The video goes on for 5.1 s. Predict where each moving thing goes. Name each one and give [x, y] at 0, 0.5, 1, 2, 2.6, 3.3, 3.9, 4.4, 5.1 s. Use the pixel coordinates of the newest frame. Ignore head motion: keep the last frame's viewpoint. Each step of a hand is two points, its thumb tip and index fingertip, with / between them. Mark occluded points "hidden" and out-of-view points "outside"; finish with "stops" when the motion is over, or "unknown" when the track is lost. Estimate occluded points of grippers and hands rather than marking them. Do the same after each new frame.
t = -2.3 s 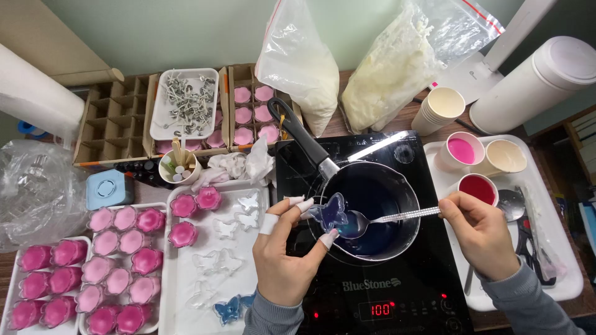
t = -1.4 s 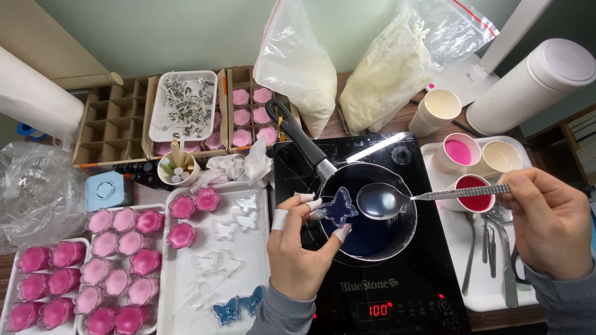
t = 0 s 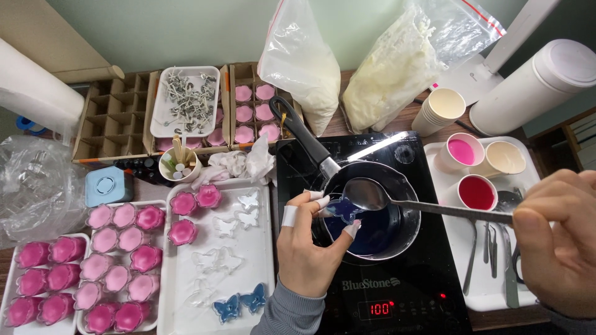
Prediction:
metal spoon: [414, 206] [417, 198] [427, 176] [390, 189] [379, 188] [370, 186] stops
clear butterfly mold: [342, 209] [340, 210] [334, 206] [323, 217] [323, 221] [321, 227] [292, 251] [236, 283] [219, 271]
left hand: [356, 224]/[324, 204] [354, 224]/[323, 203] [342, 228]/[311, 203] [330, 238]/[301, 213] [329, 243]/[299, 217] [327, 247]/[296, 221] [298, 270]/[272, 242] [239, 302]/[217, 269] [198, 296]/[176, 270]
right hand: [519, 218]/[519, 221] [520, 194]/[518, 216] [523, 166]/[511, 182] [424, 171]/[426, 175] [410, 170]/[416, 171] [363, 233]/[357, 198] [305, 269]/[292, 232] [243, 301]/[233, 267] [227, 283]/[223, 261]

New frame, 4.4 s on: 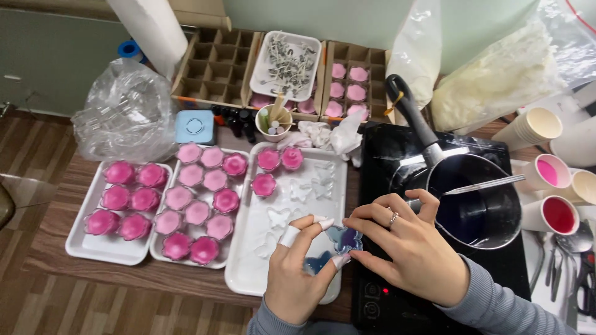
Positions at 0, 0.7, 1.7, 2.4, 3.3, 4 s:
metal spoon: [473, 187] [473, 187] [473, 187] [473, 187] [464, 187] [460, 194]
clear butterfly mold: [346, 239] [305, 229] [318, 224] [398, 244] [413, 221] [418, 212]
left hand: [342, 257]/[325, 222] [287, 246]/[269, 217] [301, 249]/[284, 215] [390, 260]/[380, 224] [410, 241]/[395, 209] [416, 233]/[398, 201]
right hand: [353, 256]/[349, 223] [311, 241]/[310, 221] [323, 236]/[322, 216] [407, 260]/[408, 228] [509, 180]/[507, 175] [532, 186]/[523, 184]

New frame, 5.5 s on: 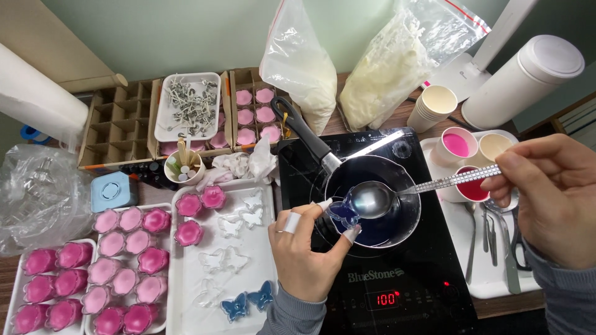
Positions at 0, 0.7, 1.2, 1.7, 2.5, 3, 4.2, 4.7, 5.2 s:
metal spoon: [421, 188] [433, 171] [400, 177] [387, 178] stops
clear butterfly mold: [344, 212] [344, 210] [326, 215] [328, 218] [324, 237] [284, 261] [251, 265] [258, 261] [263, 258]
clear butterfly mold: [236, 260] [236, 260] [236, 260] [236, 260] [236, 260] [236, 260] [236, 260] [236, 260] [239, 246]
left hand: [357, 232]/[326, 207] [352, 232]/[323, 208] [335, 236]/[306, 215] [334, 241]/[305, 216] [332, 255]/[305, 228] [297, 278]/[265, 253] [224, 287]/[230, 268] [235, 271]/[235, 259] [244, 257]/[238, 254]
right hand: [514, 156]/[509, 164] [527, 140]/[521, 153] [448, 152]/[444, 149] [419, 158]/[416, 153] [350, 256]/[335, 220] [303, 275]/[281, 242] [263, 275]/[254, 253] [270, 270]/[261, 248] [275, 268]/[265, 246]

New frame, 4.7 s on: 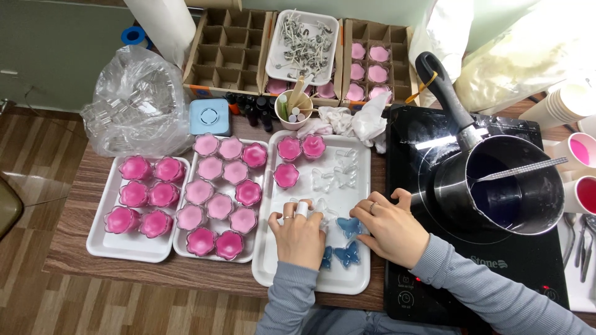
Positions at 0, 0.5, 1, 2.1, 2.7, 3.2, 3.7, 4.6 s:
metal spoon: [512, 171] [512, 171] [512, 171] [512, 171] [512, 171] [512, 171] [512, 171] [499, 179]
clear butterfly mold: [324, 210] [326, 207] [328, 201] [340, 209] [371, 228] [451, 259] [518, 262] [469, 219]
left hand: [318, 231]/[319, 220] [329, 219]/[323, 215] [333, 212]/[326, 208] [346, 224]/[338, 214] [377, 247]/[367, 234] [430, 288]/[398, 207] [481, 279]/[459, 205] [457, 242]/[430, 193]
right hand: [359, 239]/[352, 215] [359, 238]/[353, 214] [356, 238]/[348, 213] [359, 225]/[359, 207] [385, 238]/[378, 222] [459, 266]/[452, 242] [523, 270]/[513, 246] [545, 170]/[543, 170]

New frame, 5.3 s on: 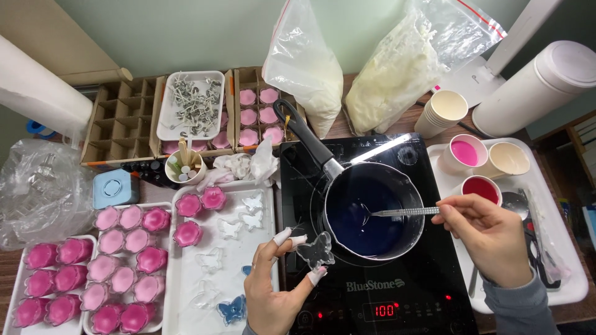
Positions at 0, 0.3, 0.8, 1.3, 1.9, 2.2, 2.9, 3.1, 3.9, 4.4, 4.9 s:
metal spoon: [396, 213] [387, 225] [386, 223] [427, 204] [421, 212] [420, 216] [428, 204] [438, 190] [392, 217] [384, 222] [396, 217]
clear butterfly mold: [316, 250] [316, 251] [315, 247] [333, 225] [343, 216] [343, 217] [347, 221] [349, 219] [344, 226] [338, 225] [326, 218]
left hand: [322, 271]/[288, 231] [322, 271]/[290, 232] [324, 269]/[290, 229] [339, 245]/[301, 204] [356, 237]/[315, 202] [357, 236]/[314, 204] [359, 238]/[316, 202] [358, 241]/[313, 204] [351, 249]/[316, 214] [346, 247]/[308, 212] [336, 239]/[302, 204]
right hand: [447, 211]/[441, 204] [442, 223]/[437, 214] [451, 225]/[443, 219] [515, 209]/[504, 206] [519, 203]/[509, 202] [526, 210]/[521, 203] [548, 196]/[539, 185] [542, 184]/[537, 190] [437, 209]/[433, 199] [429, 223]/[422, 214] [462, 221]/[456, 210]

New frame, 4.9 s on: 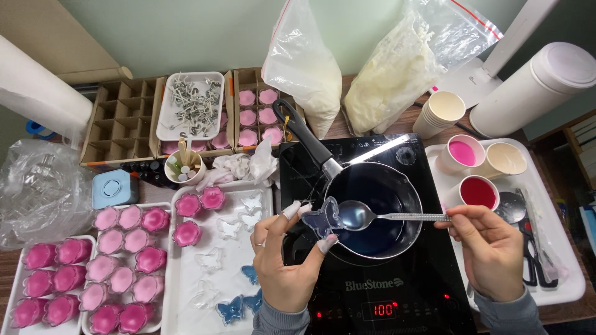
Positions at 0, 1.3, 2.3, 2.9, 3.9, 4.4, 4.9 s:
metal spoon: [393, 217] [417, 209] [418, 203] [416, 190] [387, 217] [416, 193] [426, 187]
clear butterfly mold: [322, 218] [340, 207] [340, 209] [335, 211] [334, 213] [334, 212] [338, 211]
left hand: [333, 239]/[298, 203] [350, 231]/[312, 196] [352, 231]/[317, 193] [344, 233]/[305, 196] [340, 234]/[302, 197] [342, 234]/[304, 197] [346, 233]/[306, 195]
right hand: [458, 220]/[452, 210] [511, 200]/[499, 192] [524, 200]/[512, 186] [492, 189]/[486, 183] [440, 209]/[434, 200] [486, 188]/[479, 180] [511, 169]/[501, 168]

